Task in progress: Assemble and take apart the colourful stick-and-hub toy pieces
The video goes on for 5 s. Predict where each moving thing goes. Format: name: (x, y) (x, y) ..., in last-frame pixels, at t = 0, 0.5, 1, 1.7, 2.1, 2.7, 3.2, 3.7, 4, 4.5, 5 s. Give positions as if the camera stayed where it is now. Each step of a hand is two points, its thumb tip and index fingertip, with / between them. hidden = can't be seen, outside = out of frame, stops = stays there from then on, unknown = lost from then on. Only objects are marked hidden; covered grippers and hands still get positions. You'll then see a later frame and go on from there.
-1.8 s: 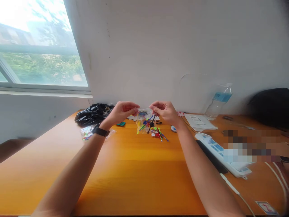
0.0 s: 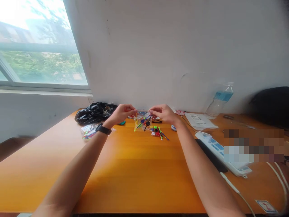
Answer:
clear plastic bag of toy pieces: (143, 122) (139, 136) (136, 114) stops
blue toy hub: hidden hidden (152, 130) (152, 130) (147, 131) (140, 138) (133, 145) (144, 155) (141, 150) (142, 147) (142, 145)
blue toy stick: (165, 137) (165, 137) (165, 137) (165, 137) hidden hidden hidden hidden hidden (156, 132) (150, 137)
red toy hub: (157, 134) (157, 134) (157, 134) (157, 134) (154, 138) (147, 147) stops
white toy hub: (153, 133) (153, 133) (153, 133) (153, 133) (149, 134) (140, 145) stops
green toy hub: (155, 127) (155, 127) (155, 127) (155, 127) (151, 127) (143, 138) stops
yellow toy hub: hidden hidden (152, 127) (152, 127) (149, 131) (140, 142) stops
yellow-green toy stick: (160, 133) (160, 133) (160, 133) (160, 133) (158, 133) (154, 135) (149, 137) (154, 136) stops
left hand: (140, 111)/(136, 113) (132, 129)/(133, 128) (121, 109)/(122, 106) (134, 124)/(136, 119) (151, 143)/(148, 122) (147, 148)/(146, 134) (135, 148)/(142, 136) (147, 158)/(151, 157) (145, 154)/(147, 150) (147, 154)/(147, 147) (146, 150)/(147, 144)
right hand: (149, 112)/(148, 114) (141, 126)/(141, 126) (151, 108)/(152, 110) (161, 130)/(160, 128) (147, 131)/(147, 128) (148, 144)/(143, 135) (153, 138)/(151, 138) (157, 138)/(156, 141) (158, 137)/(158, 140) (160, 132)/(159, 134) (146, 142)/(145, 143)

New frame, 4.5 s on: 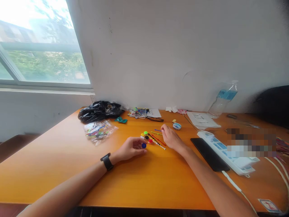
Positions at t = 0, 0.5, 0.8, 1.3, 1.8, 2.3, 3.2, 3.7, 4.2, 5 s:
blue toy hub: (144, 145) (144, 143) (144, 143) (142, 143) (143, 142) (145, 142) (143, 139) (142, 139) (142, 138) (131, 125)
blue toy stick: (158, 130) (152, 135) (147, 139) (138, 146) (143, 143) (145, 147) (143, 139) (143, 138) (143, 141) (131, 125)
left hand: (148, 152)/(149, 145) (148, 147)/(149, 142) (148, 146)/(150, 143) (144, 144)/(147, 141) (142, 145)/(146, 143) (146, 142)/(147, 140) (145, 138)/(145, 138) (144, 137)/(144, 136) (144, 138)/(144, 137) (130, 125)/(131, 123)
right hand: (162, 131)/(161, 132) (148, 140)/(147, 141) (147, 141)/(148, 142) (147, 143)/(147, 145) (147, 143)/(145, 145) (153, 137)/(149, 128) (148, 142)/(143, 133) (145, 144)/(142, 132) (152, 138)/(152, 146) (155, 138)/(155, 140)

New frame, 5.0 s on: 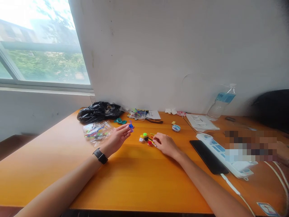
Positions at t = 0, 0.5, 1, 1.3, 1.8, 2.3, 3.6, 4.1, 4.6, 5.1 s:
blue toy hub: (131, 126) (130, 125) (128, 126) (128, 128) (126, 136) (129, 137) (129, 137) (129, 137) (129, 137) hidden
blue toy stick: (131, 127) (131, 125) (128, 126) (129, 127) (129, 135) (131, 136) (126, 137) stops
black toy hub: (146, 139) (146, 139) (146, 139) (146, 139) (146, 139) (146, 139) (146, 146) (144, 147) stops
black toy stick: (151, 140) (154, 131) (153, 132) (154, 131) (151, 140) (147, 142) hidden hidden hidden (143, 146)
left hand: (130, 126)/(131, 124) (124, 124)/(128, 124) (119, 120)/(126, 124) (129, 127)/(128, 127) (133, 136)/(129, 137) (135, 136)/(136, 135) (144, 151)/(148, 147) (144, 146)/(145, 148) (145, 151)/(143, 151) (140, 139)/(141, 134)
right hand: (154, 139)/(154, 142) (159, 133)/(158, 135) (158, 133)/(157, 136) (158, 132)/(157, 135) (150, 144)/(149, 143) (150, 144)/(145, 138) (149, 144)/(148, 145) (145, 145)/(146, 146) (146, 145)/(146, 146) (149, 137)/(146, 139)

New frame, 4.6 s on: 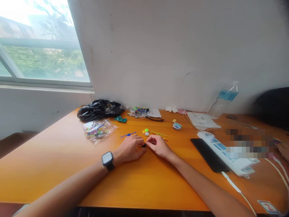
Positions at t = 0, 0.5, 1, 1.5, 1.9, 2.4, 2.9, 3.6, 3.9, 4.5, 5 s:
black toy hub: (144, 146) (144, 145) (144, 145) (144, 145) (144, 145) (144, 145) (144, 145) (144, 145) (145, 145) (133, 141) (130, 136)
black toy stick: hidden (144, 145) (144, 145) (144, 145) (144, 145) (144, 145) (144, 145) (144, 145) (145, 144) (137, 140) (133, 135)
red toy hub: (153, 140) (153, 140) (153, 140) (153, 140) (153, 140) (153, 140) (153, 140) hidden hidden hidden (148, 144)
red toy stick: (155, 136) (155, 136) (155, 136) (156, 135) (156, 135) (159, 127) (154, 132) (151, 139) (151, 138) (151, 140) (146, 143)
left hand: (145, 149)/(143, 149) (140, 137)/(141, 133) (141, 138)/(143, 134) (142, 138)/(144, 136) (140, 136)/(144, 137) (141, 138)/(144, 137) (143, 142)/(146, 138) (144, 144)/(147, 141) (144, 145)/(147, 142) (137, 140)/(135, 142) (137, 137)/(138, 134)
right hand: (146, 143)/(147, 144) (150, 136)/(147, 137) (158, 131)/(158, 135) (160, 136)/(160, 138) (162, 136)/(162, 138) (164, 129)/(161, 128) (156, 134)/(155, 135) (154, 139)/(154, 141) (154, 140)/(154, 140) (154, 140)/(154, 140) (150, 143)/(149, 144)

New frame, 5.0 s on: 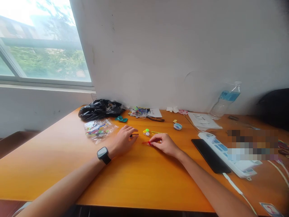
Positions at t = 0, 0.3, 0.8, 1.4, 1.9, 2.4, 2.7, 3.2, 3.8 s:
white toy stick: (163, 145) (163, 145) (163, 145) (163, 145) (163, 145) (162, 143) (162, 142) (161, 138) (155, 133)
left hand: (137, 136)/(139, 134) (144, 145)/(145, 146) (145, 146)/(145, 147) (145, 146)/(145, 145) (139, 133)/(141, 132) (141, 136)/(143, 136) (141, 136)/(143, 137) stops
right hand: (150, 143)/(149, 144) (146, 145)/(143, 146) (146, 145)/(144, 146) (148, 142)/(146, 141) (158, 126)/(153, 134) (159, 142)/(163, 143) (160, 142)/(162, 142) (160, 137)/(161, 138) (155, 134)/(154, 135)

